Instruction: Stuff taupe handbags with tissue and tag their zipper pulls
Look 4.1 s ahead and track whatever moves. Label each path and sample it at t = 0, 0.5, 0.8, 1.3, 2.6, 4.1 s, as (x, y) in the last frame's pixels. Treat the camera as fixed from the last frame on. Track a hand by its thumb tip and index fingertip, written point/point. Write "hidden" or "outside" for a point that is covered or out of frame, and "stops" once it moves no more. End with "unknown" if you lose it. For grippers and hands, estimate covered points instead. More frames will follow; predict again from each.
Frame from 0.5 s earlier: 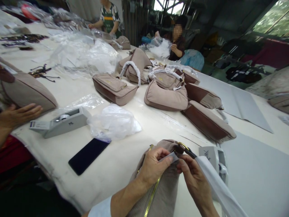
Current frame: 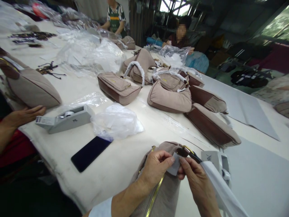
taupe handbag with gold zipper: (159, 187) (162, 182) (157, 188) (149, 201) (158, 187) (163, 180)
small white zipper-pull wrapper: (174, 165) (175, 159) (176, 156) (171, 162) (165, 153) (164, 156)
left hand: (176, 157)/(174, 161) (177, 151)/(173, 157) (176, 149)/(173, 154) (171, 156)/(171, 163) (166, 153)/(167, 155) (167, 156)/(167, 157)
right hand: (181, 156)/(180, 167) (184, 155)/(189, 144) (189, 149)/(180, 146) (180, 166)/(179, 171) (176, 154)/(170, 152) (175, 156)/(168, 158)

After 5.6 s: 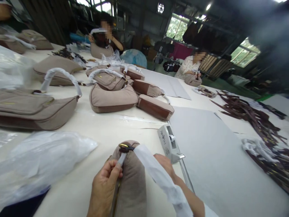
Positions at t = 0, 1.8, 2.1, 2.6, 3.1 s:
taupe handbag with gold zipper: (130, 184) (122, 192) (98, 205) (102, 194) (102, 195)
small white zipper-pull wrapper: (121, 159) (125, 159) (115, 168) (114, 170) (115, 165)
left hand: (121, 161)/(119, 167) (122, 164)/(123, 166) (118, 166)/(120, 171) (114, 171)/(121, 168) (108, 173)/(112, 164)

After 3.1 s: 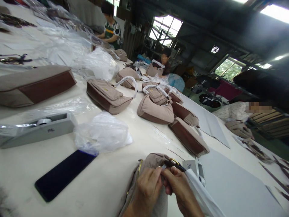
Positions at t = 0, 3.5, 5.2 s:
taupe handbag with gold zipper: (148, 189) (134, 192) hidden
left hand: (158, 175)/(162, 169) outside/(144, 197) (87, 134)/(88, 134)

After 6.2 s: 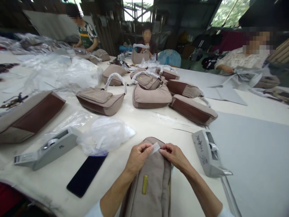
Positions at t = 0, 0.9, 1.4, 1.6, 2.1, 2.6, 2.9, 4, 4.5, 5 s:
taupe handbag with gold zipper: (150, 181) (154, 174) (154, 174) (152, 174) (150, 173) (147, 173) (142, 176) (154, 184) (153, 184) (147, 183)
small white zipper-pull wrapper: (155, 148) (155, 145) (155, 146) (155, 144) (159, 139) (159, 140) (152, 137) (141, 145) (142, 152) (137, 151)
left hand: (153, 147)/(154, 149) (156, 144)/(157, 144) (156, 145)/(158, 145) (159, 145)/(161, 145) (158, 134)/(156, 135) (159, 142)/(156, 144) (152, 139)/(148, 141) (144, 147)/(143, 148) (145, 149)/(144, 149) (139, 150)/(138, 150)
right hand: (162, 150)/(161, 151) (163, 149)/(160, 147) (161, 150)/(159, 147) (160, 150)/(158, 147) (161, 145)/(157, 147) (159, 149)/(159, 144) (153, 180)/(156, 182) (145, 149)/(146, 153) (146, 150)/(146, 153) (140, 154)/(143, 156)

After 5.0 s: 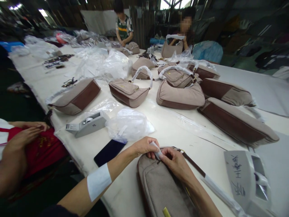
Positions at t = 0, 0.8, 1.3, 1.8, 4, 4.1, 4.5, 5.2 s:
taupe handbag with gold zipper: (165, 188) (161, 189) (162, 190) (163, 191) hidden (173, 193) (172, 193) (169, 203)
small white zipper-pull wrapper: (157, 151) (153, 151) (152, 154) (151, 155) hidden (150, 158) (150, 157) (155, 163)
piece of clear tape: hidden hidden hidden hidden outside outside outside (181, 169)
left hand: (160, 151)/(158, 150) (155, 154)/(155, 153) (154, 156)/(156, 156) (153, 158)/(155, 155) unknown
right hand: (160, 154)/(162, 157) (158, 154)/(159, 158) (160, 157)/(157, 159) (158, 158)/(154, 158) outside outside outside (183, 169)/(188, 177)

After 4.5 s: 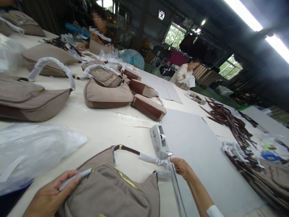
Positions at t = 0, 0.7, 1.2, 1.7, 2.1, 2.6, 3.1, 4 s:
taupe handbag with gold zipper: (112, 193) (98, 209) (91, 214) (98, 213) (98, 212) (97, 215) (98, 212) (98, 206)
small white zipper-pull wrapper: (78, 177) (78, 182) (77, 179) (78, 182) (81, 179) (77, 184) (78, 179) (81, 177)
piece of clear tape: (170, 159) (105, 166) (81, 174) hidden hidden hidden hidden hidden
left hand: (76, 177)/(76, 177) (73, 186)/(78, 181) (69, 188)/(78, 186) (70, 187)/(77, 181) (72, 184)/(80, 184) (70, 189)/(71, 193) (72, 181)/(73, 186) (79, 172)/(78, 182)
right hand: (170, 157)/(174, 161) (104, 166)/(113, 169) (83, 174)/(84, 180) (82, 178)/(83, 183) (85, 185)/(89, 174) (73, 193)/(80, 177) (78, 185)/(78, 175) (106, 173)/(109, 165)

